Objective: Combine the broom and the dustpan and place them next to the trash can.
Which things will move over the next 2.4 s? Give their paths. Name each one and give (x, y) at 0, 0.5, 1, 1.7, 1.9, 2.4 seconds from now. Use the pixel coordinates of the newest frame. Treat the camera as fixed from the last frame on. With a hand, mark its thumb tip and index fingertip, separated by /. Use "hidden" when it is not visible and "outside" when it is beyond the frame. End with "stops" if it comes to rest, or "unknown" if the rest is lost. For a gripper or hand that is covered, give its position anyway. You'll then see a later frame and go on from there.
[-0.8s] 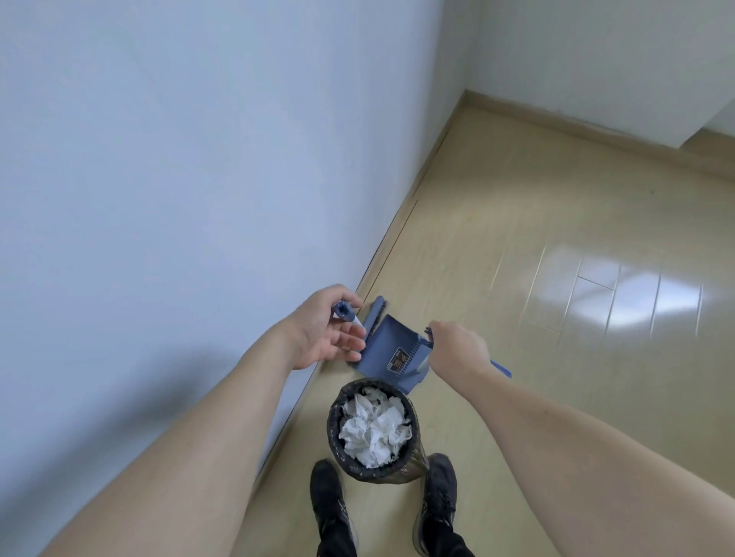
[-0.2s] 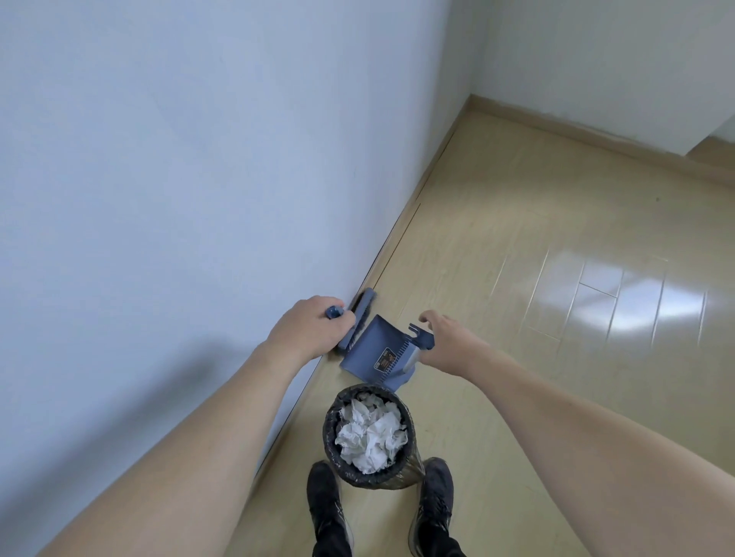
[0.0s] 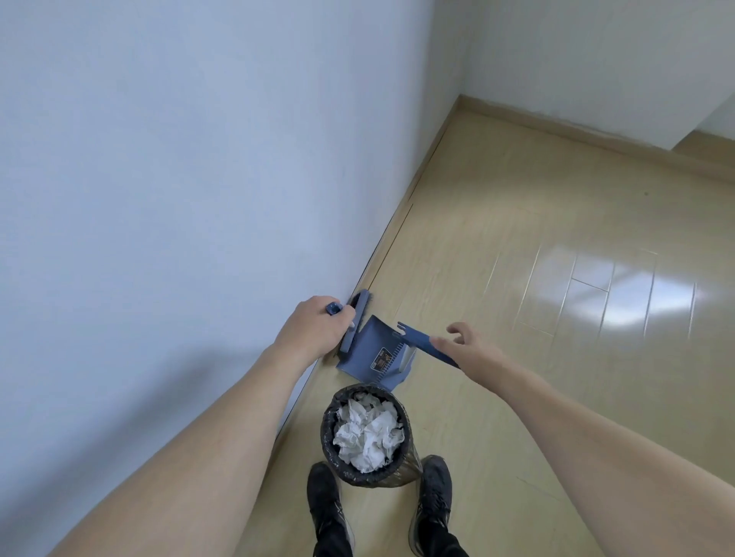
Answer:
blue broom with white shaft: (353, 324) (398, 347) (416, 358) (409, 359) (395, 352) (363, 337)
blue long-handled dustpan: (381, 355) (401, 371) (406, 374) (395, 374) (385, 372) (362, 362)
left hand: (345, 310)/(335, 329) (390, 306)/(378, 326) (402, 312)/(388, 332) (403, 316)/(398, 314) (391, 307)/(384, 305) (357, 293)/(354, 290)
right hand: (432, 336)/(447, 330) (448, 352)/(452, 369) (443, 354)/(447, 365) (442, 356)/(435, 351) (425, 349)/(411, 344) (399, 334)/(389, 330)

